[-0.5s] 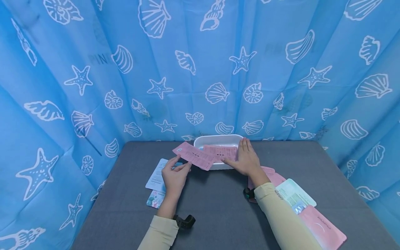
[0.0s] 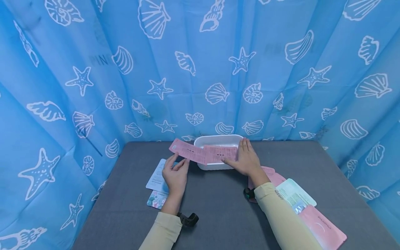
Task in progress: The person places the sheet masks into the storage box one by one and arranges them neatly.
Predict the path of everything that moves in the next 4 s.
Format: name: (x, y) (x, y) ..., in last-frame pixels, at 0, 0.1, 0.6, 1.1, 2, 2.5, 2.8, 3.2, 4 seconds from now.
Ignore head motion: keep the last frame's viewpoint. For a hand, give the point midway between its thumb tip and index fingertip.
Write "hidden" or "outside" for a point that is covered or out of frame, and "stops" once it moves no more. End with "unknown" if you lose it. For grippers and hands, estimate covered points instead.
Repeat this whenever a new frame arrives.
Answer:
pink sheet mask packet with printed text: (189, 151) (192, 152) (200, 152) (219, 154) stops
left hand: (187, 155) (189, 156) (199, 158) (208, 166) (180, 164) (165, 167) (166, 168) stops

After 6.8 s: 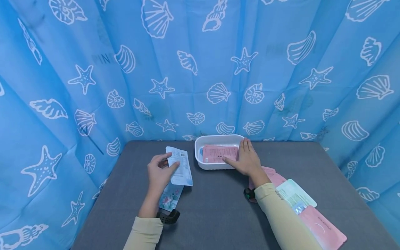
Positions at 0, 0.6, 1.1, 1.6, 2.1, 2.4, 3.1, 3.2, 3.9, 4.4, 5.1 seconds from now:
light blue sheet mask packet: (179, 166) (184, 163) (188, 165) (189, 159) (190, 158) (188, 156) (197, 154) (200, 154) (213, 153) stops
left hand: (179, 158) (183, 155) (186, 156) (182, 155) (182, 155) (183, 156) (192, 159) (195, 160) (206, 167) (190, 162) (165, 172)

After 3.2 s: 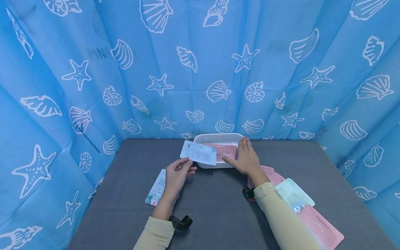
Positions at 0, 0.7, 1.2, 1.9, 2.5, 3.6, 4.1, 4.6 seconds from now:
light blue sheet mask packet: (199, 153) (213, 152) stops
blue floral sheet mask packet: (159, 188) (159, 188) (159, 188) (159, 188) (164, 190) (163, 188) (162, 187) (162, 180)
left hand: (194, 160) (205, 166) (189, 162) (163, 171) (168, 180) (167, 186) (168, 183) (170, 172)

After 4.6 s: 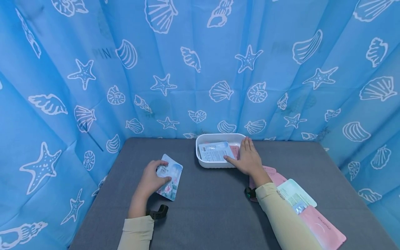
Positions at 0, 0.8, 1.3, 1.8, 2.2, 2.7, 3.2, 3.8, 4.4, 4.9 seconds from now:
blue floral sheet mask packet: (168, 177) (172, 169) (174, 168) (175, 168) (179, 167) (183, 159) (188, 155) (203, 152) (211, 151) (215, 152)
left hand: (173, 171) (173, 161) (174, 159) (174, 159) (176, 157) (179, 154) (186, 150) (204, 156) (203, 158) (210, 163)

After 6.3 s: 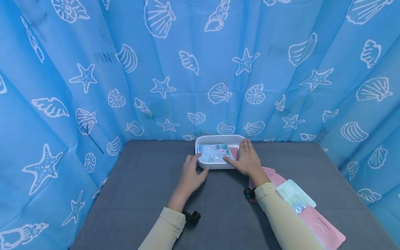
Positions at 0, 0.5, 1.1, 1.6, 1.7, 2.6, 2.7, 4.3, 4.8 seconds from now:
left hand: (209, 160) (214, 152) (216, 149) unknown

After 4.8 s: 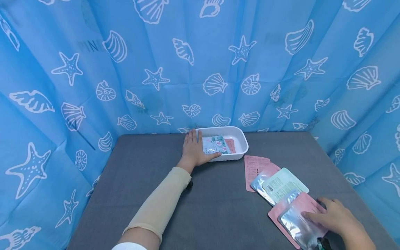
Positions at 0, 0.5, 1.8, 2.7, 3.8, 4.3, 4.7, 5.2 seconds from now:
pink and silver gradient sheet mask packet: (309, 219) (304, 221) (286, 214) (273, 190) (258, 144) (247, 143) (241, 146) (242, 144)

